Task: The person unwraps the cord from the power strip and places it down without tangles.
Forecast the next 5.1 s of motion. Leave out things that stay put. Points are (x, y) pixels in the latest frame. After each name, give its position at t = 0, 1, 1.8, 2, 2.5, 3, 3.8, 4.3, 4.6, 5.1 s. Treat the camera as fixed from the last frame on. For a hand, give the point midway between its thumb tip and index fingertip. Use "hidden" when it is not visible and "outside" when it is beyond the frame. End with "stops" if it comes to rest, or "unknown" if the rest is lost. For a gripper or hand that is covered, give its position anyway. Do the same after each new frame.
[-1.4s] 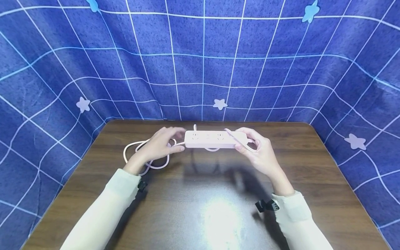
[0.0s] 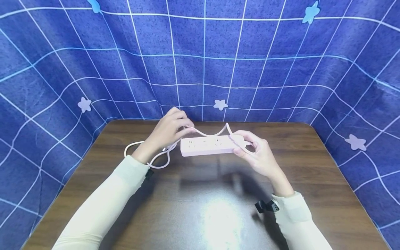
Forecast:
white power strip with cord: (212, 145) (211, 147) (215, 140) (217, 136) (224, 130) (224, 130) (221, 131) (221, 132) (225, 132) (233, 132)
left hand: (190, 130) (182, 107) (174, 103) (173, 106) (174, 127) (176, 156) (178, 170) (178, 170) (178, 167) (182, 160)
right hand: (229, 143) (227, 145) (230, 139) (232, 137) (238, 132) (238, 134) (236, 134) (235, 135) (237, 135) (242, 135)

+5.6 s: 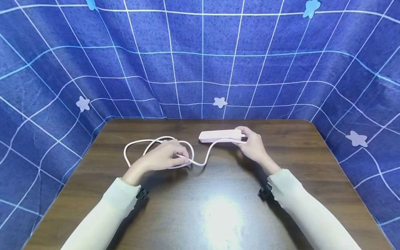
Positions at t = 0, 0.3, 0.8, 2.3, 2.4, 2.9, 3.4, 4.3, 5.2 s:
white power strip with cord: (221, 135) (211, 136) (208, 136) (209, 135) (209, 135) (211, 134) (215, 134) stops
left hand: (183, 162) (183, 165) (182, 165) (182, 164) (181, 166) (170, 166) (160, 175) (149, 147) (143, 143)
right hand: (230, 136) (222, 136) (218, 139) (222, 133) (222, 133) (226, 136) (229, 135) (231, 130) (235, 131)

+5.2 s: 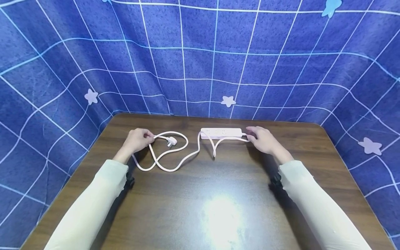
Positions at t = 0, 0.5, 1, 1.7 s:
left hand: (149, 138) (161, 135) (161, 149) unknown

